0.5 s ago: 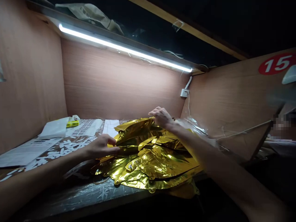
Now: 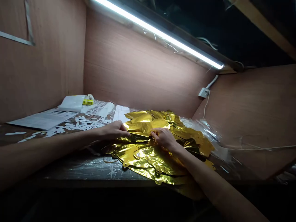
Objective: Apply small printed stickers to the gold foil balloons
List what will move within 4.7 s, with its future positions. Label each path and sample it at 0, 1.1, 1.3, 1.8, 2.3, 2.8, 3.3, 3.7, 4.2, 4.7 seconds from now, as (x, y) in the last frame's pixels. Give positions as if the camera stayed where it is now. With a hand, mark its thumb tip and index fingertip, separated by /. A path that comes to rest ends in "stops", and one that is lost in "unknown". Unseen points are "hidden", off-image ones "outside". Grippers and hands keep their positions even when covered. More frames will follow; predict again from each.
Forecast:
gold foil balloon: (141, 133) (151, 137) (150, 139) (150, 138) (149, 140) (153, 137) stops
left hand: (131, 136)/(119, 136) (143, 148)/(147, 141) (143, 148)/(147, 143) (144, 150)/(149, 145) (145, 152)/(149, 148) (144, 155)/(148, 149) (142, 155)/(147, 147) (142, 155)/(147, 146) (142, 156)/(147, 145) (143, 156)/(147, 148)
right hand: (153, 133)/(152, 134) (154, 137)/(157, 137) (155, 137)/(157, 138) (156, 136)/(157, 136) (156, 136)/(156, 138) (163, 130)/(165, 129) unknown

